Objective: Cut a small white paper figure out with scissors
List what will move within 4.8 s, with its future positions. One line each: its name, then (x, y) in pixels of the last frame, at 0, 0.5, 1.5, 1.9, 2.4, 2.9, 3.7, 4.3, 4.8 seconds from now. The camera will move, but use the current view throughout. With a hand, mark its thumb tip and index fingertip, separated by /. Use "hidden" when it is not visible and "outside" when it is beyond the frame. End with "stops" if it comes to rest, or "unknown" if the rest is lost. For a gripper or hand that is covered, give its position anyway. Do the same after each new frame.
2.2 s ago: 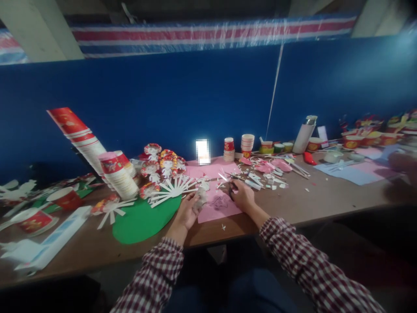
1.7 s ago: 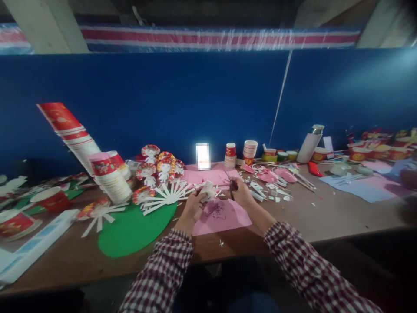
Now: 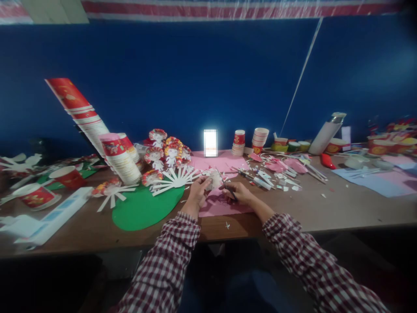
right hand: (221, 192)/(219, 191) (221, 191)/(220, 192) (222, 190)/(226, 194) stops

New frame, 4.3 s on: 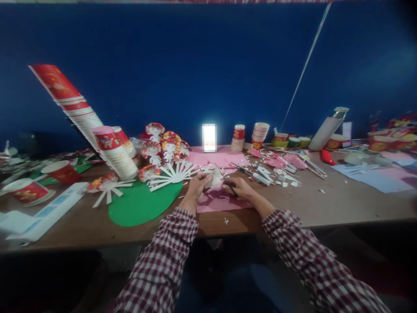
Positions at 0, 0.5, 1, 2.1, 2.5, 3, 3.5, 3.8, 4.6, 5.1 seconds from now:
left hand: (214, 176)/(211, 176) (213, 177)/(209, 175) (213, 176)/(209, 174) (213, 176)/(209, 172) (213, 176)/(208, 171) (212, 176)/(207, 171) (208, 170)/(209, 172) (212, 175)/(210, 173) stops

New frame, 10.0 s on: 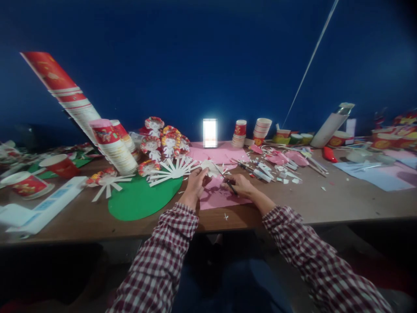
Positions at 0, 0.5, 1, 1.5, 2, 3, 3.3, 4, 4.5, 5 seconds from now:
small white paper figure: (210, 167) (209, 167) (210, 168) (209, 167) (209, 166) (208, 164) (210, 156) (212, 161) (211, 156) (214, 158)
black-handled scissors: (225, 179) (225, 178) (225, 179) (224, 179) (224, 178) (224, 175) (222, 164) (225, 166) stops
left hand: (211, 168)/(206, 172) (213, 171)/(206, 171) (213, 171)/(207, 170) (212, 170)/(207, 168) (213, 168)/(208, 167) (214, 167)/(206, 168) (217, 157)/(214, 161) (218, 160)/(217, 164) (215, 159)/(211, 162) (220, 161)/(216, 162)
right hand: (221, 186)/(224, 187) (221, 186)/(224, 187) (221, 187)/(224, 188) (220, 186)/(224, 188) (219, 185)/(223, 188) (220, 183)/(222, 184) (219, 170)/(219, 174) (221, 172)/(221, 174) stops

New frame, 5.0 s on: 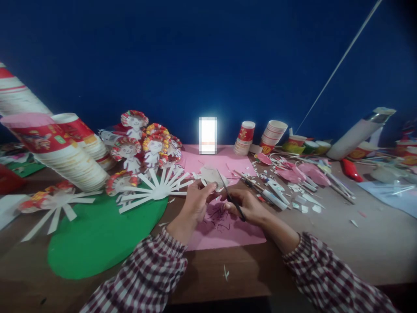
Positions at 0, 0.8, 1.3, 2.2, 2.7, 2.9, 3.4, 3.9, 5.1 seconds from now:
right hand: (223, 206)/(223, 202) (224, 205)/(223, 204) (224, 208)/(226, 208) (224, 208)/(227, 208) (223, 211)/(228, 209) (223, 210)/(228, 210) (223, 209)/(227, 209) stops

